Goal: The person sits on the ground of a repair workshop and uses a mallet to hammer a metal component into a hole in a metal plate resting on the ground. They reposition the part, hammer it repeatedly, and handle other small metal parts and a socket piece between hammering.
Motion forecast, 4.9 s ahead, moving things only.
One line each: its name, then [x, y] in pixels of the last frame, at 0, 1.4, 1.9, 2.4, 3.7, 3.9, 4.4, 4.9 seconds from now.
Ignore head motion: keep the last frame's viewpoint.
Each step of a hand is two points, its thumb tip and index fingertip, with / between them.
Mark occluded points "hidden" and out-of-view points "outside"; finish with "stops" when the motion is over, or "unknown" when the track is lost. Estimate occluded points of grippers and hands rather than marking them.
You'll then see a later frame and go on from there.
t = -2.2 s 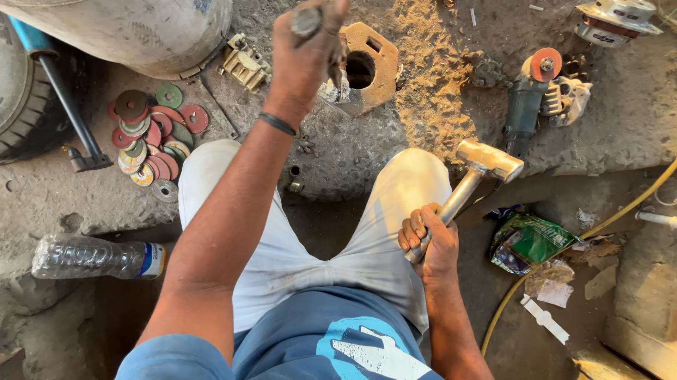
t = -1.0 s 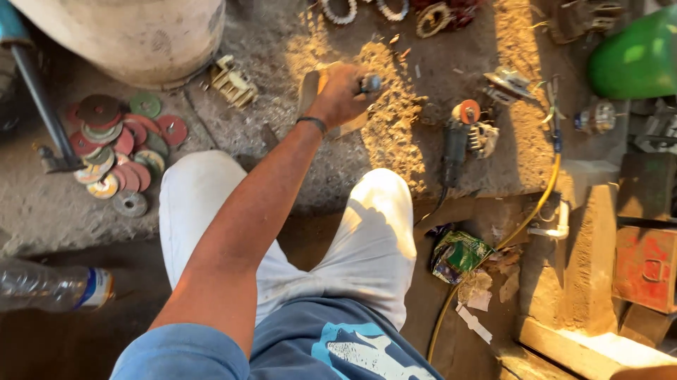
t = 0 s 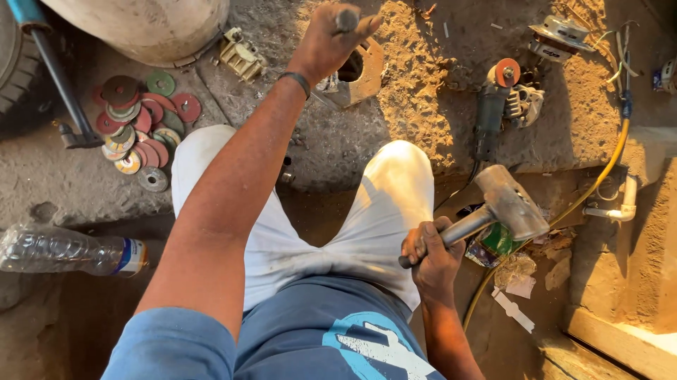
steel mallet: [489, 214] [505, 237] [508, 234] [658, 244] [450, 187] [449, 186] [447, 188] [576, 209]
steel chisel: [345, 22] hidden [344, 25] [342, 15] [288, 35] [301, 51] [333, 30] [356, 40]
left hand: [378, 23]/[352, 41] [370, 20]/[376, 3] [368, 35]/[366, 17] [358, 9]/[357, 19] [308, 33]/[300, 43] [302, 11]/[303, 31] [358, 34]/[351, 29] [380, 46]/[365, 56]
right hand: [434, 231]/[436, 245] [437, 228]/[439, 241] [454, 234]/[457, 245] outside [420, 203]/[419, 215] [420, 201]/[420, 214] [421, 202]/[420, 214] [548, 176]/[539, 190]

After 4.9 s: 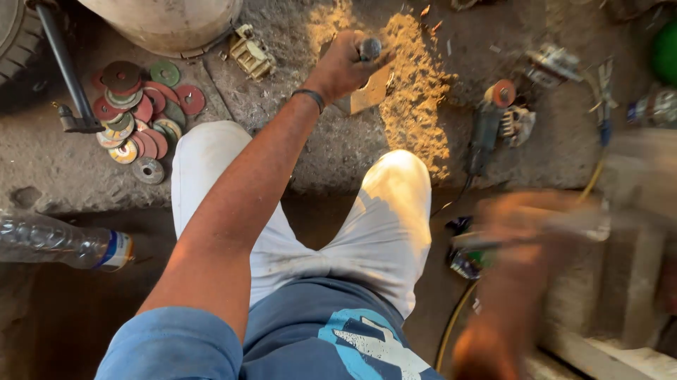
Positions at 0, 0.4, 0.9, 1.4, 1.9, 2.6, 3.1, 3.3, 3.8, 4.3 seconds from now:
steel mallet: [577, 227] [610, 116] [466, 118] [386, 119] [390, 162] [393, 162] [392, 162] [394, 164] [369, 153] [327, 160]
steel chisel: [368, 50] [377, 54] [370, 53] [378, 56] [287, 45] [302, 97] [302, 122] [292, 128] [285, 104] [295, 106]
metal shaft with broken silver end: [337, 73] [337, 73] [337, 73] [337, 73] [337, 73] [326, 72] [326, 80] [325, 90] [325, 86] [331, 116]
left hand: [391, 58]/[376, 66] [399, 63]/[381, 66] [392, 57]/[380, 59] [397, 64]/[388, 58] [313, 33]/[318, 44] [341, 96]/[315, 86] [301, 68]/[309, 86] [299, 74]/[299, 89] [309, 76]/[289, 80] [328, 110]/[320, 98]
right hand: [551, 194]/[542, 207] [454, 140]/[465, 152] [606, 162]/[603, 174] [377, 181]/[389, 191] [373, 203]/[379, 209] [376, 196]/[378, 204] [373, 195]/[374, 203] [374, 194]/[375, 203] [347, 188]/[354, 188] [338, 148]/[364, 119]

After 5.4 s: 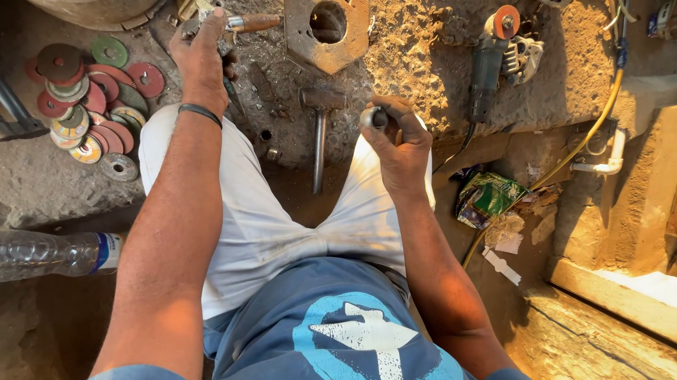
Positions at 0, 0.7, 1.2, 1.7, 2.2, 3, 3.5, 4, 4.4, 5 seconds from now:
steel mallet: [320, 127] [320, 127] [320, 127] [320, 127] [320, 127] [320, 127] [320, 127] [318, 122] [320, 133] [342, 144]
steel chisel: [220, 74] [216, 76] [217, 79] [211, 71] [205, 62] [218, 37] [215, 35] outside outside outside
metal shaft with broken silver end: [241, 23] [237, 26] [234, 22] [232, 17] [229, 11] [309, 10] [304, 24] [310, 40] stops
metal socket sleeve: [376, 118] [356, 121] [322, 123] [296, 125] [294, 123] stops
left hand: [217, 2]/[209, 2] [209, 12]/[184, 12] [193, 10]/[205, 29] unknown
right hand: [364, 131]/[375, 103] [347, 138]/[365, 88] [318, 133]/[319, 113] [294, 132]/[289, 110] [278, 108]/[267, 89] [315, 49]/[327, 51] [307, 54]/[327, 52] [310, 136]/[338, 119] [310, 136]/[335, 122] [338, 140]/[342, 145]

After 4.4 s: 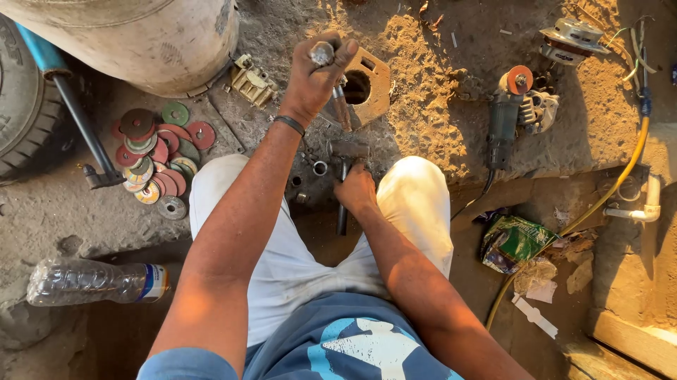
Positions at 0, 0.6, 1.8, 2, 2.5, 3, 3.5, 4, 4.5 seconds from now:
steel mallet: [345, 179] [364, 193] [367, 116] [368, 91] [407, 171] [408, 169] [412, 168] [401, 176] [389, 178]
steel chisel: [323, 55] [341, 47] [345, 40] [340, 52] [294, 65] [272, 120] [261, 133] stops
metal shaft with broken silver end: [341, 106] [341, 106] [341, 106] [341, 106] [341, 106] [321, 73] [335, 99] [328, 105] [326, 100]
left hand: [354, 49]/[340, 69] [380, 42]/[359, 61] [388, 35]/[367, 53] [376, 56]/[375, 59] [324, 63]/[322, 79] [309, 115]/[287, 98] [300, 106]/[297, 94] [330, 124]/[317, 122] [315, 124]/[309, 114]
right hand: [336, 180]/[359, 168] [362, 186]/[366, 190] [674, 32]/[659, 28] [385, 124]/[400, 133] [395, 187]/[398, 193] [387, 186]/[389, 192] [386, 186]/[388, 191] [387, 186]/[390, 190] [383, 189]/[387, 192]

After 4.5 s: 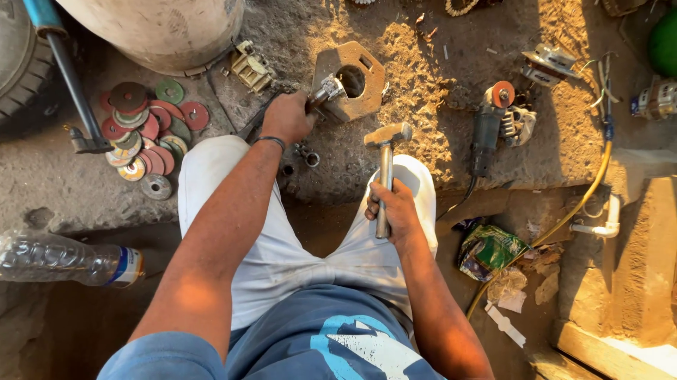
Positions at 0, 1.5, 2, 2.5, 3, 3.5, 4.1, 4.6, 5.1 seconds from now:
steel mallet: [386, 164] [500, 99] [366, 132] [581, 105] [393, 127] [536, 118] [628, 141] [380, 136] [397, 113]
left hand: [309, 118]/[304, 108] [304, 105]/[303, 100] [323, 106]/[316, 107] [331, 116]/[316, 118] [326, 118]/[314, 114] [327, 122]/[313, 119] [324, 128]/[311, 127] [313, 119]/[300, 115] [309, 93]/[308, 100]
right hand: [373, 184]/[377, 187] [411, 105]/[406, 110] [356, 162]/[362, 172] [512, 110]/[490, 119] [380, 149]/[384, 167] [402, 125]/[406, 133] [607, 119]/[600, 122] [356, 166]/[363, 174] [369, 156]/[378, 165]

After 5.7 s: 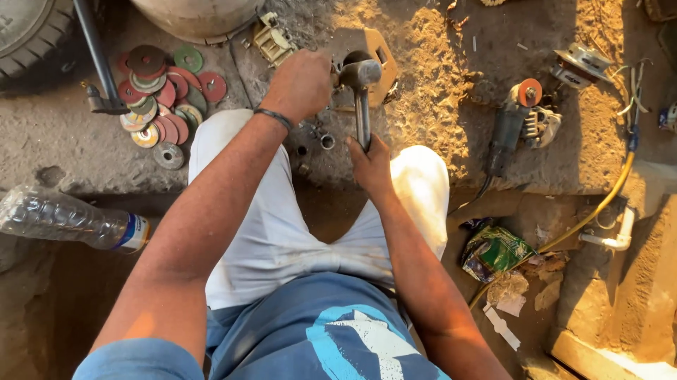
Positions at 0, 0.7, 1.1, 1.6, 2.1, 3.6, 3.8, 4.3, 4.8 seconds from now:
steel mallet: [361, 100] [390, 114] [494, 68] [376, 124] [373, 120] [413, 86] [602, 100] [512, 32] [382, 96]
metal shaft with broken silver end: [335, 76] [343, 74] [341, 74] [341, 70] [322, 85] [345, 65] [348, 67] [348, 66] [343, 59]
left hand: [318, 78]/[319, 76] [321, 76]/[325, 70] [318, 75]/[321, 74] [323, 75]/[326, 74] [319, 100]/[311, 91] [347, 87]/[349, 56] [348, 86]/[349, 51] stops
right hand: [350, 140]/[358, 151] [385, 121]/[388, 128] [452, 123]/[446, 138] [356, 155]/[363, 167] [355, 157]/[362, 170] [403, 145]/[405, 154] [495, 129]/[484, 134] [476, 117]/[470, 126] [376, 144]/[379, 157]

